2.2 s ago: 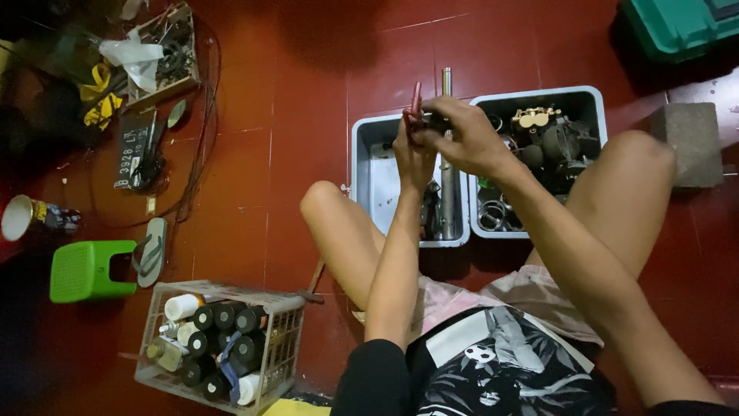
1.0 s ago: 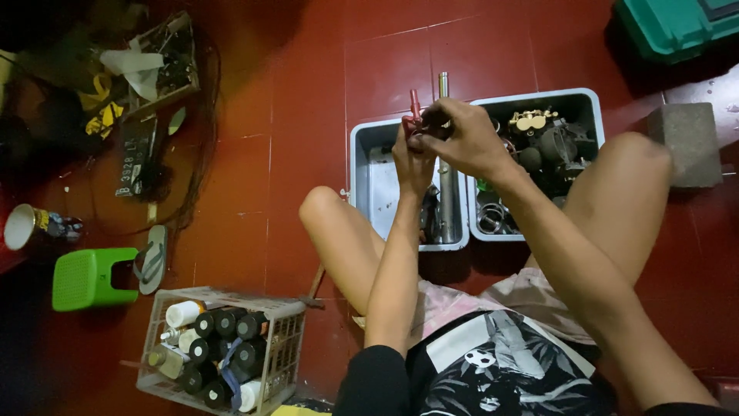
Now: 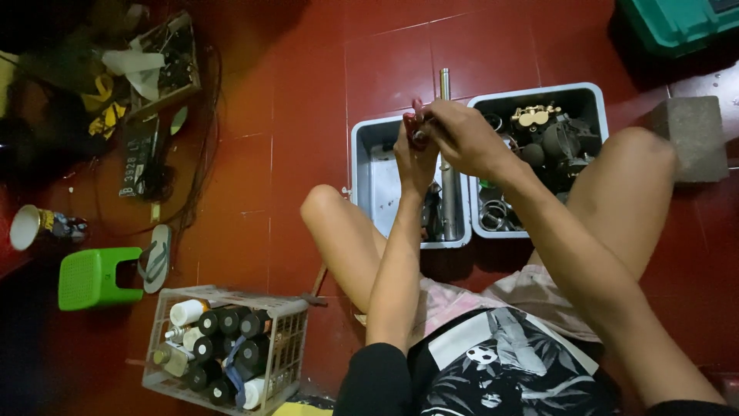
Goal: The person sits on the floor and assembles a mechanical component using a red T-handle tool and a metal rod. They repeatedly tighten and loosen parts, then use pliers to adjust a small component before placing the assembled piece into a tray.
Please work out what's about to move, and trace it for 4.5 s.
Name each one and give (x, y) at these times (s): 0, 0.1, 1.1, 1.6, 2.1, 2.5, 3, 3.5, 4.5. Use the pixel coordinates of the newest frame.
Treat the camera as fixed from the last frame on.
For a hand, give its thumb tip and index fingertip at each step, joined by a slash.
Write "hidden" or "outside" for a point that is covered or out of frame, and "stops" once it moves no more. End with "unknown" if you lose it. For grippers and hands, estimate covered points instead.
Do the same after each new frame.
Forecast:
red T-handle tool: (418, 111) (414, 104) (413, 105) (414, 107) (404, 105) (403, 108) (403, 101) (396, 125) (405, 120)
left hand: (440, 128)/(429, 125) (438, 127)/(428, 122) (435, 132)/(427, 126) (433, 127)/(427, 122) (413, 130)/(426, 131) (391, 133)/(420, 127) (402, 126)/(426, 125) (383, 128)/(425, 142) (391, 133)/(426, 144)
right hand: (426, 131)/(422, 122) (422, 133)/(419, 113) (423, 129)/(420, 124) (418, 133)/(423, 112) (447, 142)/(452, 172) (426, 137)/(441, 156) (432, 147)/(439, 147) (432, 163)/(438, 159) (433, 149)/(438, 172)

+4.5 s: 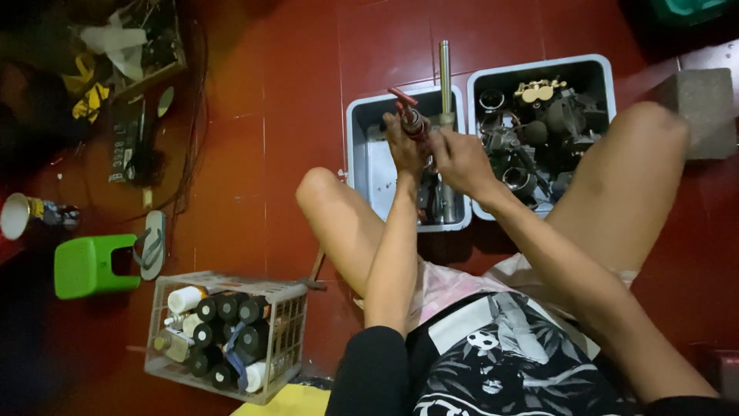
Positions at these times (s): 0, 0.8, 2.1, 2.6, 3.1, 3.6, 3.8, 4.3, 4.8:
motorcycle fork leg with red top fitting: (423, 144) (423, 137) (419, 143) (388, 133) (392, 127) (393, 119) (391, 119) (403, 117) (394, 128)
red T-handle tool: (403, 99) (402, 84) (363, 90) (302, 82) (324, 88) (322, 74) (313, 72) (334, 68) (332, 76)
orange-handled tool: hidden hidden hidden (434, 207) (434, 207) (434, 207) (434, 207) (432, 224) (388, 196)
left hand: (388, 113)/(426, 125) (387, 108)/(426, 116) (396, 111)/(397, 105) (363, 100)/(353, 99) (374, 104)/(369, 100) (376, 80)/(376, 93) (367, 80)/(372, 95) (388, 78)/(387, 90) (381, 87)/(380, 97)
right hand: (433, 131)/(438, 155) (428, 127)/(436, 118) (475, 108)/(475, 114) (539, 194)/(550, 197) (464, 194)/(469, 191) (434, 207)/(431, 207) (455, 171)/(457, 169) (430, 216)/(433, 215) (427, 184)/(425, 184)

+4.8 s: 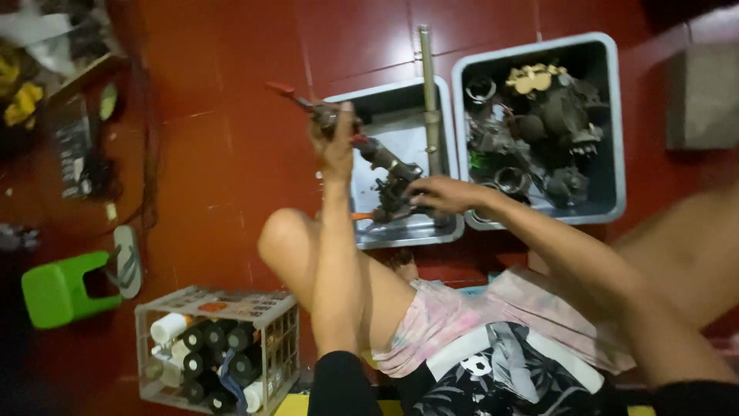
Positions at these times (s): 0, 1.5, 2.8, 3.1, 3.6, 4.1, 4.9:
motorcycle fork leg with red top fitting: (369, 150) (400, 200) (402, 193) (407, 172) (420, 155) (420, 149) (394, 161)
red T-handle tool: (289, 95) (386, 196) (378, 195) (382, 180) (413, 144) (415, 139) hidden
dark metal rod: hidden (405, 170) (378, 174) (381, 156) (409, 98) (388, 97) (318, 132)
left hand: (350, 104)/(350, 113) (429, 175)/(431, 159) (435, 179)/(423, 161) (438, 153)/(420, 163) (453, 151)/(432, 106) (445, 142)/(430, 113) (411, 145)/(404, 139)
right hand: (412, 202)/(410, 199) (400, 234)/(381, 225) (372, 180)/(390, 185) (372, 148)/(388, 165) (407, 72)/(406, 103) (379, 61)/(408, 95) (305, 104)/(344, 142)

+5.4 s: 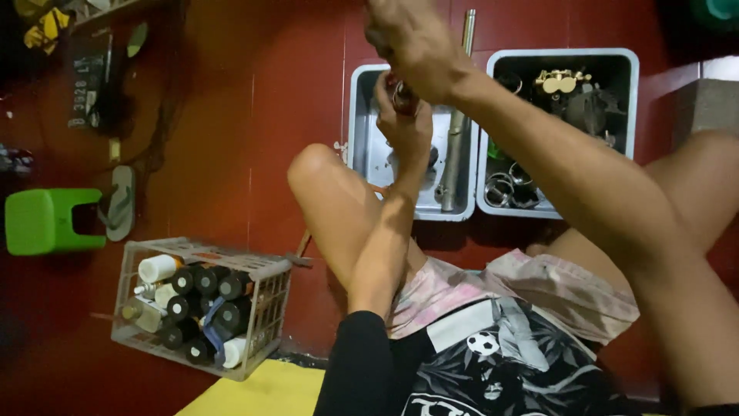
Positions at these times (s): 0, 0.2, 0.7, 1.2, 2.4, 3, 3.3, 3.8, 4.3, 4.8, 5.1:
motorcycle fork leg with red top fitting: (409, 110) (410, 102) (421, 90) (426, 98) (429, 103) (436, 97) (432, 114) (441, 106) (445, 111) (441, 119) (437, 115)
red T-handle tool: hidden hidden (453, 44) (457, 50) (453, 55) (463, 31) (494, 59) (492, 42) (489, 60) (467, 55) (453, 66)
dark metal rod: (379, 37) (398, 33) outside (472, 53) hidden hidden hidden hidden hidden hidden hidden
left hand: (422, 97)/(389, 73) (440, 86)/(392, 72) (452, 83)/(408, 85) (454, 102)/(432, 49) (445, 111)/(448, 82) (464, 80)/(448, 64) (461, 113)/(464, 88) (459, 111)/(456, 76) (463, 111)/(465, 80) (469, 117)/(462, 91) (464, 110)/(456, 88)
right hand: (369, 8)/(396, 32) (405, 19)/(408, 51) outside/(451, 10) outside/(465, 6) (440, 34)/(464, 43) (454, 6)/(505, 34) (517, 56)/(496, 26) (484, 57)/outside (491, 11)/(538, 52) (484, 73)/(447, 31) (451, 73)/(477, 35)

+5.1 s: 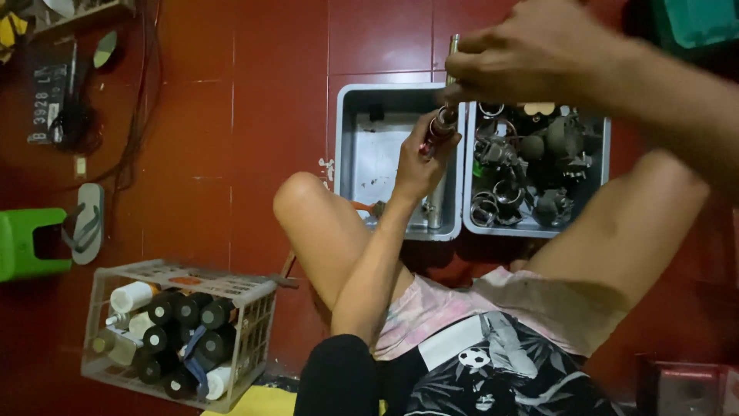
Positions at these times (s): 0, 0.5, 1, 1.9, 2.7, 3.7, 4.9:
red T-handle tool: (450, 97) (447, 83) (458, 99) (455, 100) (460, 105) (465, 110) (455, 110)
right hand: (448, 105)/(473, 68) (496, 99)/(439, 60) (457, 92)/(476, 76) (449, 104)/(488, 79) (475, 108)/(474, 79) (545, 66)/(452, 102) (436, 80)/(515, 113)

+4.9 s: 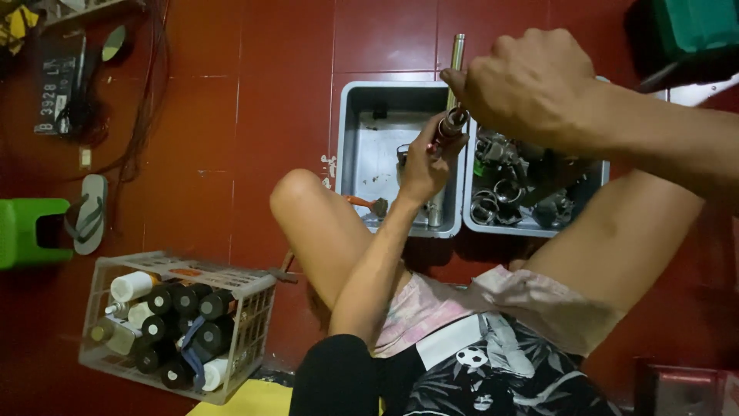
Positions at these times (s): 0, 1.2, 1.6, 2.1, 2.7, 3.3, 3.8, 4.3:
red T-handle tool: (460, 102) (469, 125) (460, 104) (455, 99) (478, 125) (468, 107) (455, 93) (456, 79)
dark metal rod: (552, 185) hidden (641, 80) hidden hidden (627, 49) (624, 121) (494, 168)
left hand: (465, 140)/(458, 114) (460, 157)/(461, 125) (464, 141)/(457, 116) (465, 130)/(453, 106) (461, 166)/(470, 136) (460, 146)/(461, 118) (465, 120)/(450, 98) (455, 134)/(455, 120)
right hand: (441, 72)/(518, 106) (478, 117)/(478, 95) (445, 88)/(504, 89) (440, 63)/(497, 95) (527, 97)/(468, 101) (468, 98)/(500, 89) (440, 45)/(499, 94) (470, 103)/(468, 74)

